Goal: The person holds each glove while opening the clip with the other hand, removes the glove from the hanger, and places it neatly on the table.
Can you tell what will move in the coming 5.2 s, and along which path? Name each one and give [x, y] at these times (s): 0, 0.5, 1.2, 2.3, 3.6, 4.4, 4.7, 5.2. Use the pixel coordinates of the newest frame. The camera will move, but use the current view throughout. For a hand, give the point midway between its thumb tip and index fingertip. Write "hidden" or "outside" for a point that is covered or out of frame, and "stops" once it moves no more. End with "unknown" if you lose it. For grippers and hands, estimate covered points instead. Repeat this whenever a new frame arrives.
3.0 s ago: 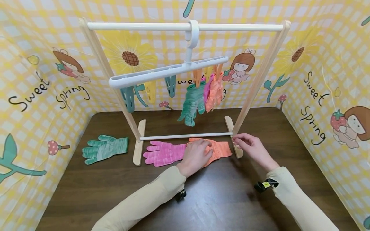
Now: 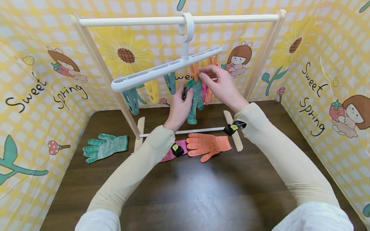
green knit glove: [196, 98] [198, 101] [197, 101] [194, 107] [188, 112] [182, 117] [180, 119] [177, 123]
left hand: [186, 89] [187, 89] [188, 92] [185, 100] [180, 107] [174, 113] [172, 116] [169, 122]
right hand: [193, 73] [191, 71] [187, 71] [189, 71] [192, 73] [200, 91] [202, 98] [205, 105]

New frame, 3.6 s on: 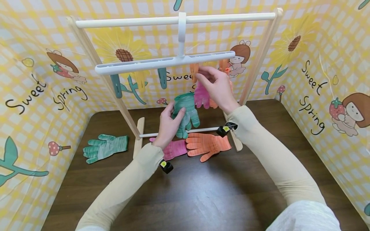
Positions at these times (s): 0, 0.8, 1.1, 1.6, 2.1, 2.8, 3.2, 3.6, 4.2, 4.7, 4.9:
green knit glove: [186, 112] [181, 117] [178, 119] [175, 123] [164, 127] [145, 130] [133, 134] [120, 136] [115, 143] [112, 147] [112, 149]
left hand: [178, 107] [173, 113] [171, 116] [168, 122] [157, 126] [138, 131] [125, 134] [112, 136] [109, 143] [106, 149] [106, 150]
right hand: [190, 73] [199, 91] [200, 98] [203, 105] [206, 109] [208, 119] [209, 123] [210, 124] [210, 127] stops

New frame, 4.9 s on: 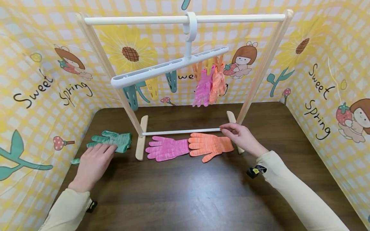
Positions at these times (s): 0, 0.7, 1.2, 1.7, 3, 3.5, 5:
green knit glove: [116, 146] [113, 155] [107, 160] [110, 161] [108, 161] [102, 168] [102, 168]
left hand: [110, 147] [111, 158] [111, 163] [110, 161] [114, 158] [132, 149] [175, 119]
right hand: [214, 129] [216, 130] [216, 130] [216, 130] [216, 130] [215, 126] [214, 102]

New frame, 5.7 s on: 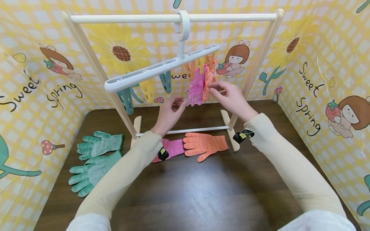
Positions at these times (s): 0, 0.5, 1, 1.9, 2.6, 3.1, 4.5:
pink knit glove: [197, 87] [197, 87] [198, 87] [197, 93] [198, 98] [200, 98] [197, 107]
left hand: [179, 101] [186, 92] [190, 83] [187, 84] [188, 85] [189, 85] [188, 97]
right hand: [203, 89] [202, 80] [199, 74] [196, 71] [193, 70] [194, 68] [196, 67]

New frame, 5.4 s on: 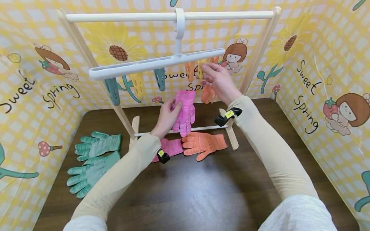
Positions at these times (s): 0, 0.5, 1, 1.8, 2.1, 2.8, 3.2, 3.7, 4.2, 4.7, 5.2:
pink knit glove: [185, 112] [184, 114] [184, 116] [180, 121] [178, 125] [175, 134] [173, 141] [170, 150] [168, 166] [167, 170] [168, 170]
left hand: [176, 100] [175, 103] [175, 105] [172, 110] [170, 114] [168, 123] [167, 130] [166, 141] [165, 156] [166, 159] [166, 160]
right hand: [195, 67] [197, 67] [197, 73] [201, 83] [202, 90] [208, 106] [211, 114] [211, 120] [211, 124] stops

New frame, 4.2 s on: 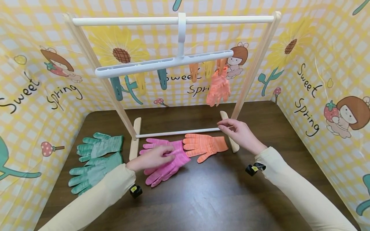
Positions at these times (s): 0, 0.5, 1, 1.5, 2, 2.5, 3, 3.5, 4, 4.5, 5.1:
pink knit glove: [169, 167] [168, 171] [169, 171] [170, 174] stops
left hand: [166, 157] [167, 161] [167, 161] [169, 161] [169, 160] [169, 161] [172, 155] [182, 137] [186, 122] [192, 109] [197, 98]
right hand: [212, 126] [212, 127] [211, 128] [210, 129] [211, 130] [210, 130] [211, 123] [215, 108] [217, 96] [217, 87] [214, 75]

